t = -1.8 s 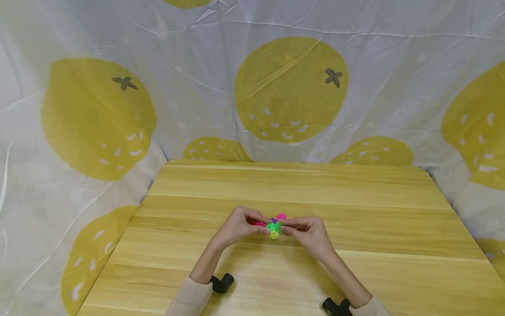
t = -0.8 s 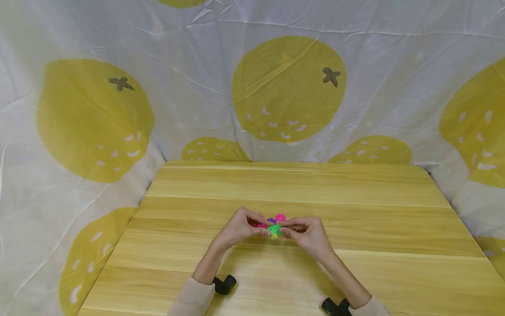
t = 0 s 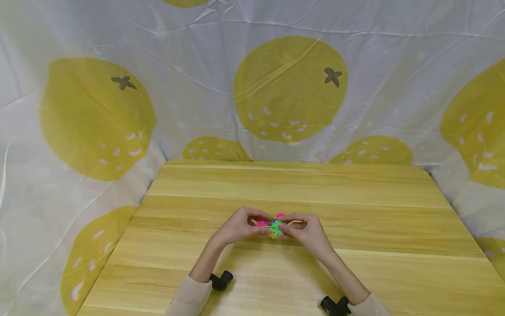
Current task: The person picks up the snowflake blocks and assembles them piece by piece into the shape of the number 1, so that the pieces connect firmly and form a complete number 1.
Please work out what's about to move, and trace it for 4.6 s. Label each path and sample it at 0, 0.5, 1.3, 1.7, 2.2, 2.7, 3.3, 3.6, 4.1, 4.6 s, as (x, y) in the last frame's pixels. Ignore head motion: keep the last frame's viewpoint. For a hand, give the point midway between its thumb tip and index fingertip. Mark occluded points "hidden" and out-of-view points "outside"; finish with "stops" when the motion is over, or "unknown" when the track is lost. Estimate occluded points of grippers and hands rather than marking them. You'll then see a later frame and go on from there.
chain of multicolored snowflake blocks: (262, 225) (256, 220) (244, 220) (240, 221) (240, 222) (241, 223) (243, 224) (244, 224) (245, 224) (250, 223)
green snowflake block: (277, 227) (271, 221) (259, 220) (254, 221) (255, 222) (256, 224) (258, 225) (259, 225) (260, 226) (264, 226)
yellow snowflake block: (273, 235) (273, 235) (273, 235) (273, 235) (274, 234) (276, 234) (278, 236) (278, 235) (281, 231) (280, 226)
left hand: (268, 228) (271, 223) (255, 223) (251, 223) (251, 224) (252, 225) (254, 226) (255, 228) (257, 228) (261, 228)
right hand: (274, 225) (270, 219) (272, 228) (270, 232) (271, 236) (272, 236) (273, 237) (274, 236) (278, 232) (277, 225)

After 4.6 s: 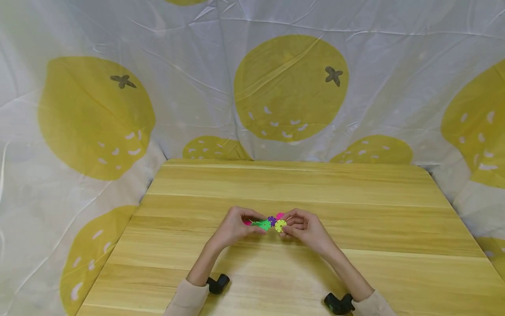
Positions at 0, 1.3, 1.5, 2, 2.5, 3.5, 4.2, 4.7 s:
green snowflake block: (264, 226) (268, 226) (268, 227) (268, 227) (266, 229) (260, 220) (248, 218) (246, 220)
yellow snowflake block: (280, 226) (276, 226) (274, 227) (274, 226) (273, 227) (269, 219) (257, 217) (256, 218)
left hand: (261, 228) (264, 229) (265, 229) (265, 230) (263, 231) (266, 221) (254, 219) (253, 221)
right hand: (277, 225) (275, 226) (274, 226) (273, 226) (271, 225) (269, 218) (272, 217) (266, 220)

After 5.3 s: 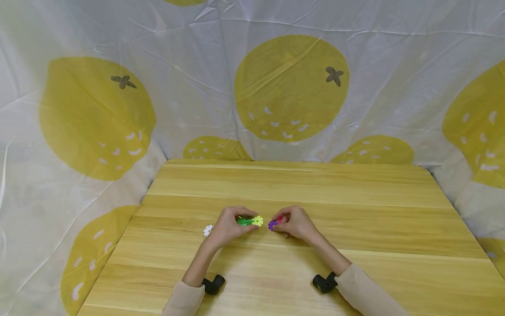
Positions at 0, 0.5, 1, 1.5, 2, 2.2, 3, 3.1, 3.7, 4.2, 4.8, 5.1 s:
chain of multicolored snowflake blocks: (242, 221) (244, 223) (244, 224) (248, 224) (252, 226) (252, 225) (254, 227) (255, 227) (260, 225) (256, 223) (255, 220) (249, 219)
green snowflake block: (248, 222) (249, 224) (250, 225) (255, 225) (259, 226) (259, 225) (261, 227) (262, 227) (263, 225) (259, 222) (257, 220) (251, 219)
yellow snowflake block: (257, 221) (259, 223) (259, 224) (265, 224) (269, 226) (269, 227) (271, 229) (271, 229) (271, 228) (268, 222) (266, 222) (259, 220)
left hand: (254, 223) (255, 225) (255, 226) (261, 226) (265, 228) (264, 229) (267, 231) (268, 231) (266, 230) (269, 224) (270, 223) (264, 222)
right hand: (267, 227) (269, 230) (275, 224) (275, 222) (275, 225) (274, 227) (273, 229) (274, 228) (276, 225) (274, 220) (275, 220) (285, 217)

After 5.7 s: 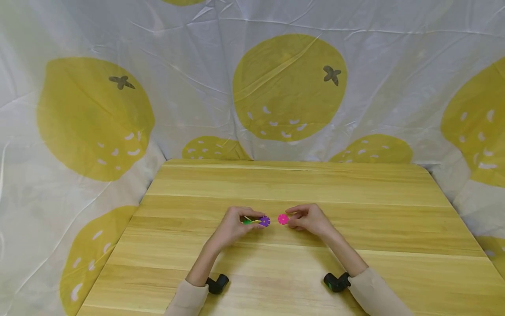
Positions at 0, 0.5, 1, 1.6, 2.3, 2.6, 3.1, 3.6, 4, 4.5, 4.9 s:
chain of multicolored snowflake blocks: (247, 222) (246, 222) (246, 224) (248, 224) (251, 226) (252, 226) (251, 224) (252, 225) (253, 224) (258, 229) (255, 236)
green snowflake block: (248, 222) (247, 222) (247, 224) (248, 224) (252, 226) (253, 226) (252, 224) (252, 225) (253, 224) (259, 228) (264, 229)
yellow snowflake block: (256, 222) (255, 223) (255, 223) (257, 223) (261, 224) (261, 224) (260, 224) (260, 225) (261, 225) (267, 223) (271, 221)
purple snowflake block: (264, 221) (264, 223) (264, 223) (267, 224) (269, 225) (270, 225) (269, 226) (269, 227) (270, 227) (275, 222) (277, 215)
right hand: (282, 218) (278, 221) (279, 223) (277, 224) (276, 226) (276, 225) (273, 225) (272, 226) (273, 226) (278, 219) (281, 211)

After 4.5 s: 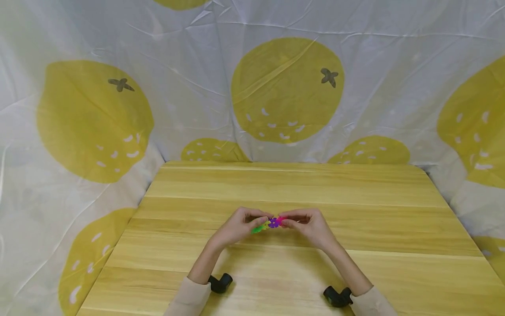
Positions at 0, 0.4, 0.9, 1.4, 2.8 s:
chain of multicolored snowflake blocks: (257, 230) (254, 238) (264, 234) (273, 232) (279, 235)
green snowflake block: (258, 229) (263, 231) (269, 224) (275, 219) (279, 222)
yellow snowflake block: (266, 225) (270, 223) (273, 214) (276, 209) (277, 212)
purple snowflake block: (274, 223) (276, 217) (277, 207) stops
pink snowflake block: (281, 219) (283, 211) (280, 199) (280, 193) (279, 198)
left hand: (266, 221) (265, 218) (266, 206) (270, 204) (272, 212)

